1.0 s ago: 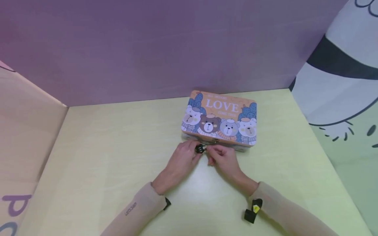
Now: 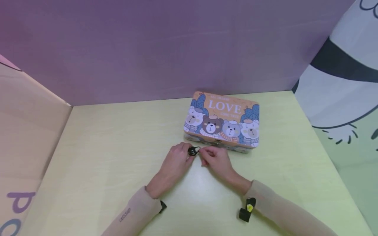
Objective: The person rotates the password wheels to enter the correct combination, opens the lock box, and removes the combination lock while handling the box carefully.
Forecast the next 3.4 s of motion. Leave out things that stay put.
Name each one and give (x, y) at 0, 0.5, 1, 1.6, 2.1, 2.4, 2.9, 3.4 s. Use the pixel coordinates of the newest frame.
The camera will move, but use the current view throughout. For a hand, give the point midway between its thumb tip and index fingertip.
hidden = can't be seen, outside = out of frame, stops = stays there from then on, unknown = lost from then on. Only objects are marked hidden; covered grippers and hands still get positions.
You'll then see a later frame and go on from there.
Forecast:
small black combination padlock: (193, 151) (189, 152) (186, 152) (186, 153) (186, 153) (185, 154) (185, 154) hidden
left hand: (193, 152) (189, 152) (187, 153) (186, 156) (185, 157) stops
right hand: (199, 152) (196, 152) (192, 150) (190, 150) (188, 148) stops

